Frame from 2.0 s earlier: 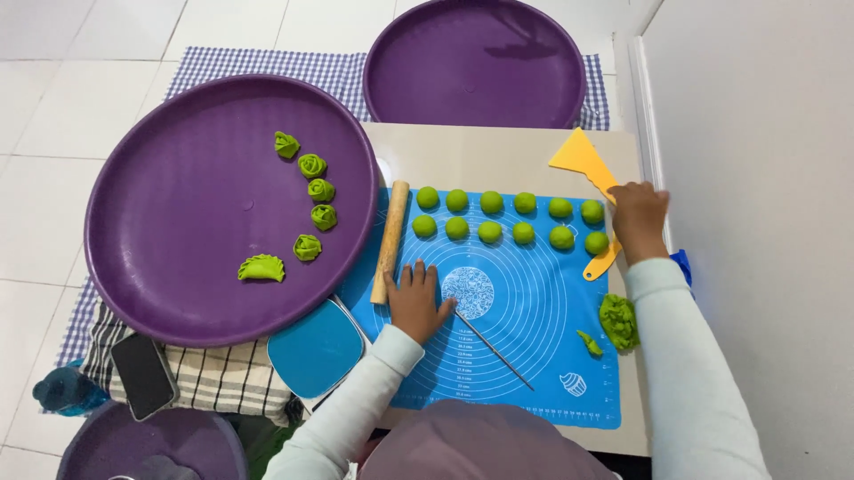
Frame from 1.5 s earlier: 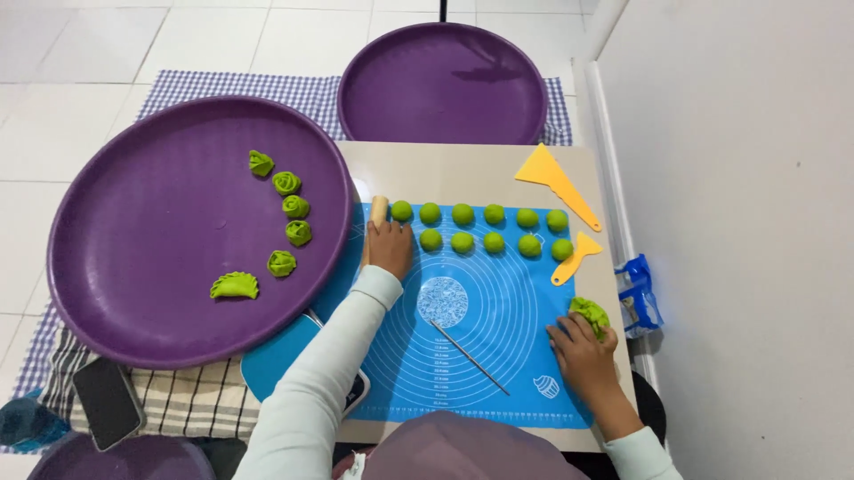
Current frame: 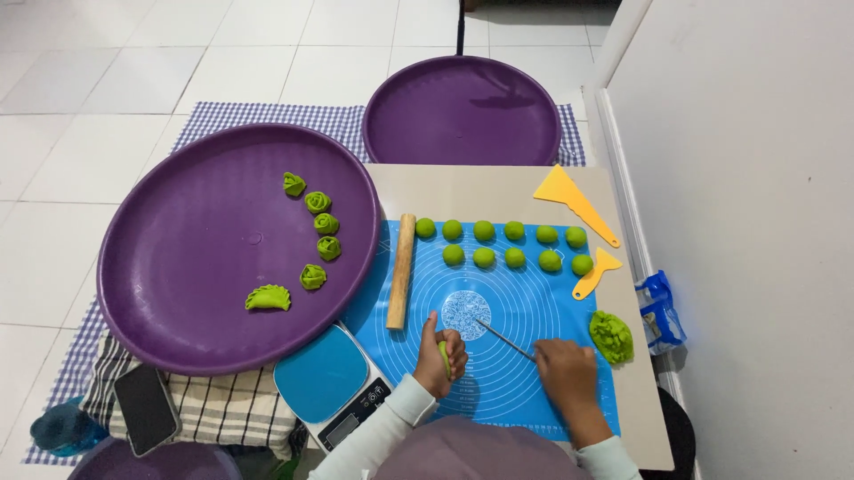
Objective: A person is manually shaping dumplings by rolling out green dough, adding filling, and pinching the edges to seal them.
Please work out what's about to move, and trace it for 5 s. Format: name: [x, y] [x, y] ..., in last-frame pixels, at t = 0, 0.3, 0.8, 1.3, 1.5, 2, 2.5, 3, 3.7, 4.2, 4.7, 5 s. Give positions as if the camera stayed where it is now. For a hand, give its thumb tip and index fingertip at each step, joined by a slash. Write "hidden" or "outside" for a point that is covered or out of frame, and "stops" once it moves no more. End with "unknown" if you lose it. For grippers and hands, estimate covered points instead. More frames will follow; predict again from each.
green dough ball: [444, 355] [482, 337] [488, 344] [482, 349] [481, 351] [485, 345] [483, 338] [483, 357] [487, 351] [485, 354] [483, 347] [482, 358]
left hand: [430, 312]/[441, 352] [460, 318]/[490, 325] [488, 358]/[479, 333] [484, 357]/[478, 361] [490, 364]/[480, 345] [482, 340]/[478, 342] [475, 333]/[480, 332] [483, 350]/[483, 348] [486, 344]/[487, 344] [492, 363]/[481, 339] [490, 356]/[487, 359] [482, 362]/[478, 364]
right hand: [539, 350]/[539, 344] [496, 330]/[484, 317] [503, 313]/[492, 337] [494, 316]/[483, 337] [488, 322]/[481, 326] [503, 314]/[489, 334] [510, 309]/[486, 328] [488, 323]/[481, 336] [496, 317]/[486, 322] [474, 321]/[487, 342] [491, 314]/[485, 330] [476, 332]/[486, 348]

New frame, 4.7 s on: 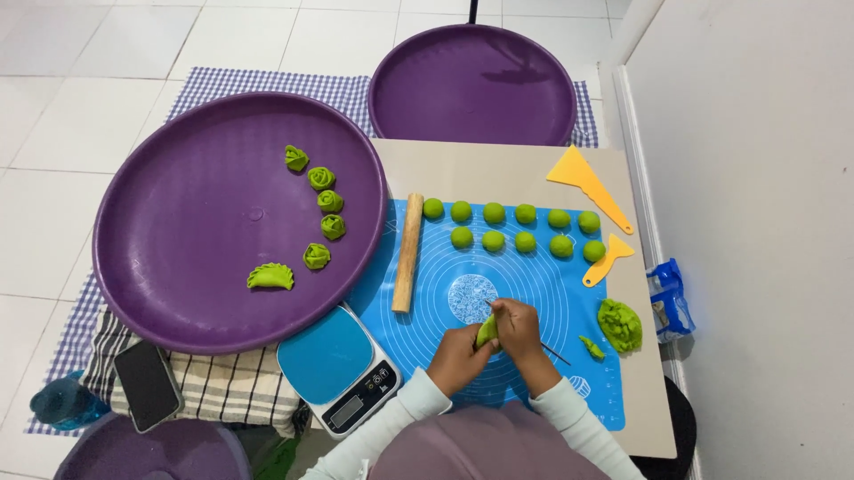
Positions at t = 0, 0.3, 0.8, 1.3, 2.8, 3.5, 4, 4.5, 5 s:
left hand: [492, 341]/[490, 345] [485, 347]/[480, 349] [498, 351]/[488, 339] [497, 346]/[496, 338] [503, 342]/[486, 315] [492, 341]/[472, 301] [504, 351]/[500, 329] [481, 339]/[489, 339] [482, 343]/[489, 344]
right hand: [495, 299]/[487, 315] [479, 318]/[489, 333] [478, 323]/[492, 337] [514, 296]/[492, 319] [503, 302]/[492, 314] [485, 312]/[504, 329] [529, 298]/[507, 317] [502, 303]/[492, 317] [492, 327]/[490, 319]

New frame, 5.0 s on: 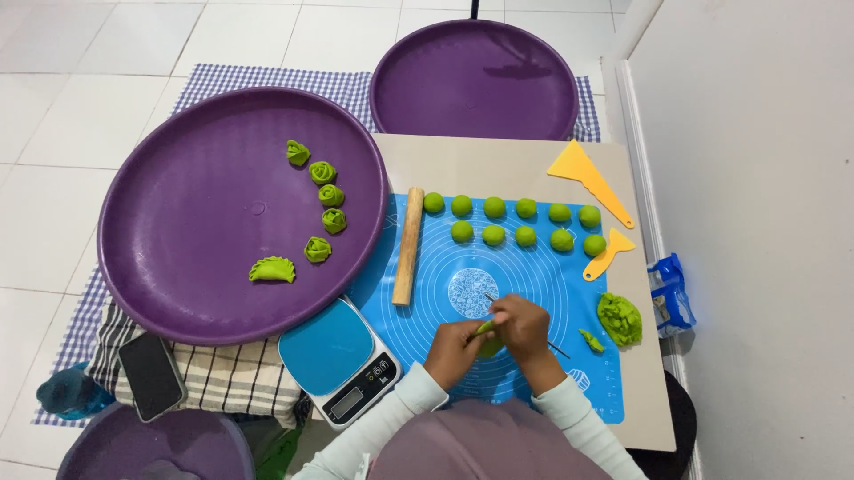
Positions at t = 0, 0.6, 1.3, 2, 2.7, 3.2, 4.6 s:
green dough ball: [488, 337] [495, 333] [492, 332] [492, 329] [490, 329] [477, 313] [472, 300]
left hand: [483, 336]/[490, 336] [487, 328]/[492, 324] [484, 331]/[493, 328] [485, 333]/[491, 316] [481, 321]/[490, 319] [467, 307]/[471, 306] [502, 340]/[486, 299]
right hand: [493, 320]/[492, 312] [505, 293]/[501, 320] [511, 305]/[490, 312] [507, 301]/[493, 296] [514, 297]/[498, 311] [494, 302]/[487, 298] [536, 370]/[536, 354]

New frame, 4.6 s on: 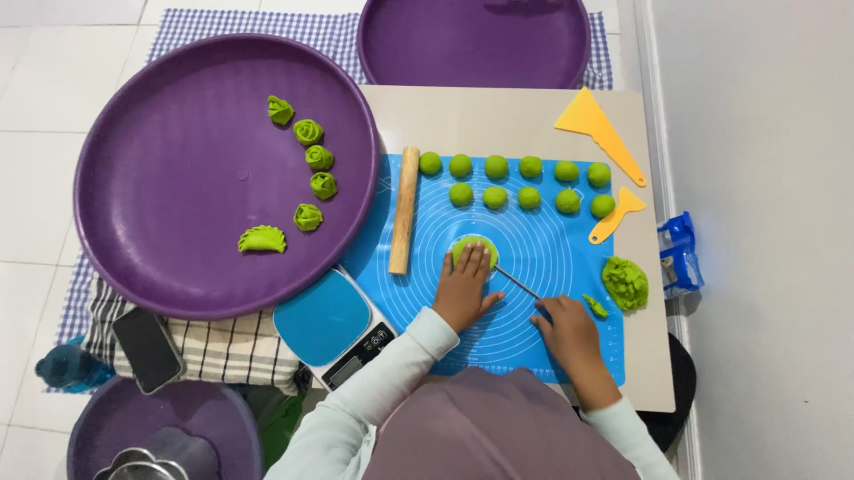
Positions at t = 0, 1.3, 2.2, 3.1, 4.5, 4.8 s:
wooden rolling pin: [404, 211] [400, 208] [476, 243] [465, 274] [470, 237] [471, 238]
thin metal stick: [535, 296] [580, 282] stops
left hand: [503, 294]/[488, 252] [406, 225]/[389, 217] [447, 232]/[442, 219] [441, 274]/[432, 249] [451, 224]/[437, 191] [451, 219]/[437, 185]
right hand: [537, 322]/[538, 307] [585, 295]/[594, 299] [503, 224]/[505, 206] [488, 277]/[490, 246] [493, 224]/[495, 191] [490, 221]/[499, 187]

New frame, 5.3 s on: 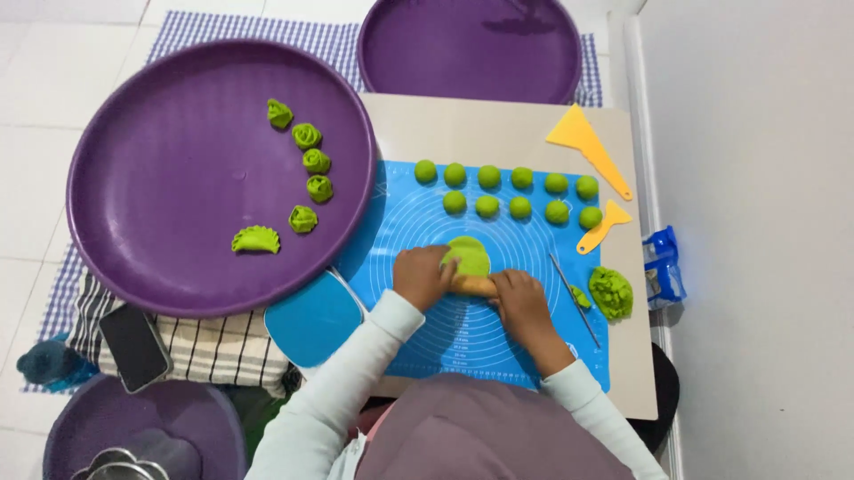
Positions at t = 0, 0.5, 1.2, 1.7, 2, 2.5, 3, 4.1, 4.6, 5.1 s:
wooden rolling pin: [470, 285] [582, 310] [573, 313] [506, 279] [479, 272] [482, 264] [477, 270] [465, 248] [468, 273] [468, 286]
left hand: [458, 263]/[450, 250] [462, 238]/[460, 233] [449, 265]/[442, 254] [423, 249]/[419, 229] [447, 262]/[436, 247] [446, 256]/[438, 238] [445, 261]/[438, 239] [438, 205]/[418, 171] [444, 281]/[420, 236] [440, 312]/[424, 265]
right hand: [489, 300]/[490, 275] [572, 344]/[572, 324] [565, 341]/[560, 333] [522, 313]/[530, 288] [498, 280]/[491, 256] [560, 372]/[544, 336] [509, 260]/[511, 242] [476, 204]/[507, 168] [482, 263]/[499, 229] [485, 293]/[503, 257]

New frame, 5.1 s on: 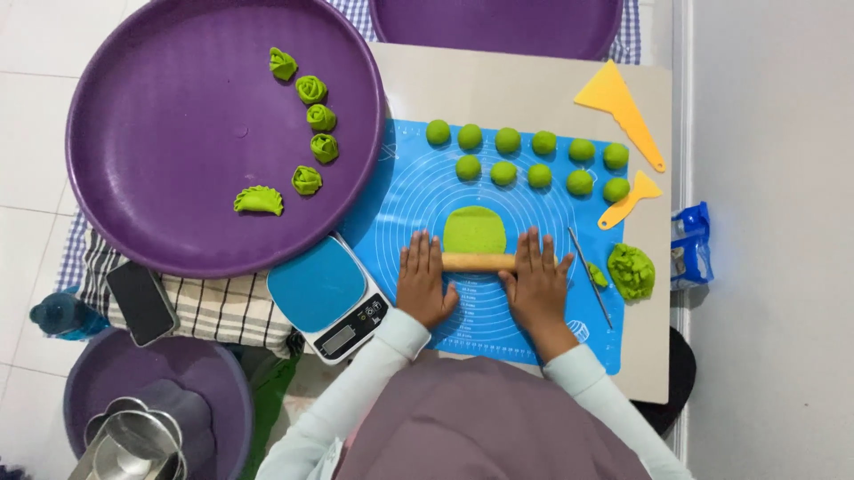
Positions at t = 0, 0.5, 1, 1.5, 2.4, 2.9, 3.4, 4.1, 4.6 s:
wooden rolling pin: [483, 263] [483, 228] [480, 234] [506, 271] [582, 263] [571, 256] [490, 252] [487, 218] [486, 230]
left hand: [452, 287]/[438, 238] [454, 216]/[432, 167] [451, 226]/[438, 178] [459, 297]/[436, 252] [484, 227]/[482, 217] [433, 242]/[421, 210] [463, 230]/[444, 199] [462, 171]/[441, 128] [461, 194]/[434, 156]
right hand: [500, 270]/[522, 234] [505, 197]/[525, 163] [492, 218]/[518, 178] [526, 295]/[535, 273] [581, 290]/[602, 272] [576, 287]/[594, 269] [504, 262]/[511, 232] [515, 187]/[537, 150] [504, 211]/[528, 176]

